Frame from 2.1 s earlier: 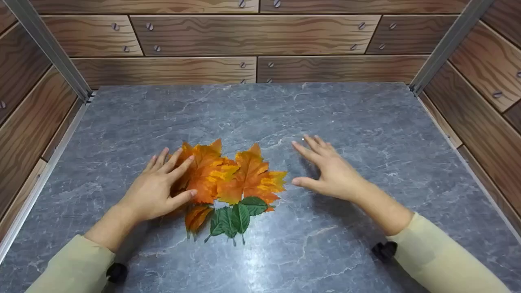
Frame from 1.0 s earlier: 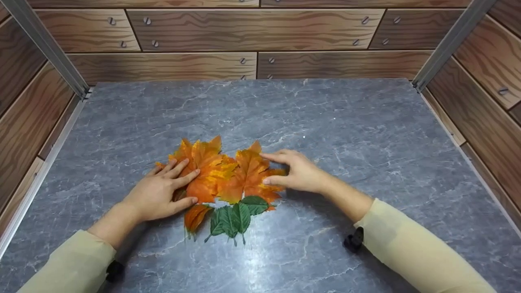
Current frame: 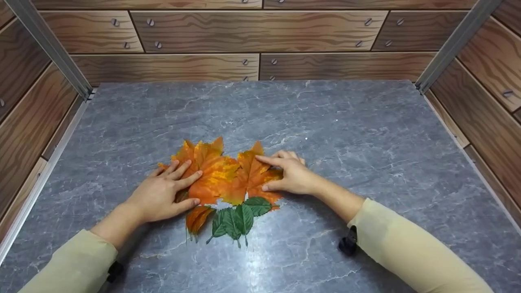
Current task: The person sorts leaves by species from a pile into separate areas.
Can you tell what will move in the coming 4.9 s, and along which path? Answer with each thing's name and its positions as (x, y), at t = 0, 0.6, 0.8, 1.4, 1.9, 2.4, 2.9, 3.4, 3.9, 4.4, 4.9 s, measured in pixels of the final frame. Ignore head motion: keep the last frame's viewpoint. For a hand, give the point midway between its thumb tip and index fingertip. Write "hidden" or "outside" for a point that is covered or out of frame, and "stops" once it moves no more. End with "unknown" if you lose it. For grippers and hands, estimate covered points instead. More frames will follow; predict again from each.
orange maple leaf: (252, 176) (252, 172) (253, 170) (258, 165) (264, 154) (285, 123) (322, 100) (340, 99) (339, 111) (340, 116) (337, 116)
right hand: (266, 176) (269, 172) (271, 171) (276, 163) (281, 148) (308, 116) (350, 87) (365, 88) (363, 98) (363, 104) (360, 105)

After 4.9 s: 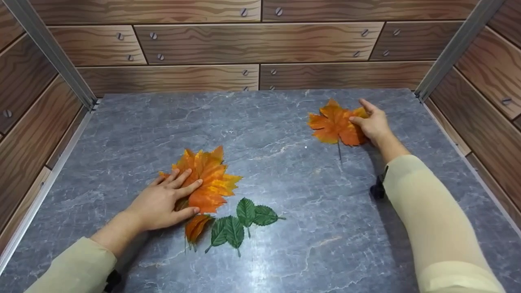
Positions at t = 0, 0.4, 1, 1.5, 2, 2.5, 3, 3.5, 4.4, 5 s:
right hand: (359, 113) (363, 112) (346, 144) (342, 152) stops

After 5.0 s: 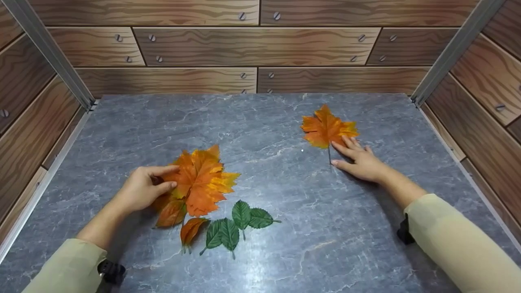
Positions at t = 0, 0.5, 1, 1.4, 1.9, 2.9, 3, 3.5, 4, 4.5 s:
orange maple leaf: (199, 180) (198, 178) (199, 177) (201, 177) (204, 160) (259, 89) (265, 88) (273, 104) (272, 125) (274, 128)
left hand: (189, 179) (189, 177) (194, 178) (196, 178) (202, 167) (258, 105) (263, 103) (275, 114) (271, 132) (272, 139)

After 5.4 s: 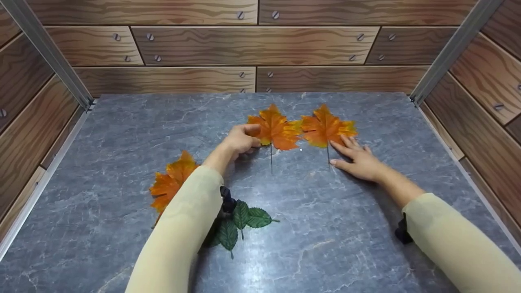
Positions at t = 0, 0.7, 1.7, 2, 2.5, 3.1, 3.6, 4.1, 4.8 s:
orange maple leaf: (173, 181) (173, 181) (173, 181) (173, 181) (173, 181) (187, 185) stops
left hand: (269, 139) (258, 138) (194, 147) (182, 163) (172, 181) (178, 183) (179, 188) (181, 189) (182, 195)

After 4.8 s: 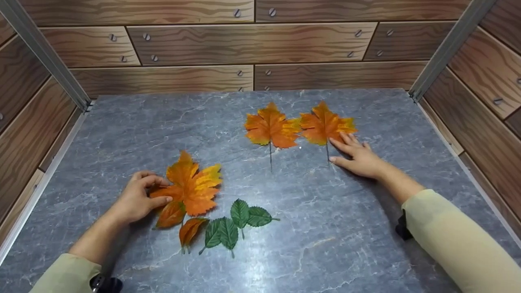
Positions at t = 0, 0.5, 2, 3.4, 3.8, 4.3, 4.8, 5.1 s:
orange maple leaf: (188, 185) (185, 186) (181, 171) (181, 135) (186, 116) (200, 105) (211, 114) (214, 117)
left hand: (181, 195) (180, 195) (181, 179) (181, 147) (186, 129) (200, 115) (209, 118) (213, 120)

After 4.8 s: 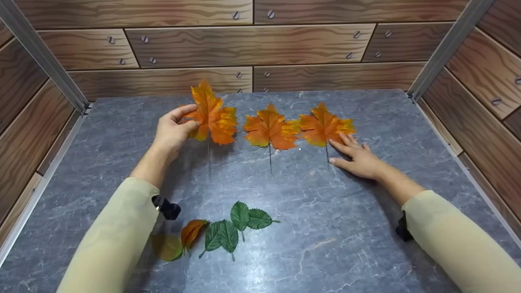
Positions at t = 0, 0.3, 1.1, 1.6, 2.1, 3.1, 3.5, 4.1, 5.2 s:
orange maple leaf: (210, 116) (213, 119) (213, 129) stops
left hand: (208, 120) (212, 122) (212, 131) (211, 135) (210, 135) (205, 139) (190, 140) (194, 170) (179, 249)

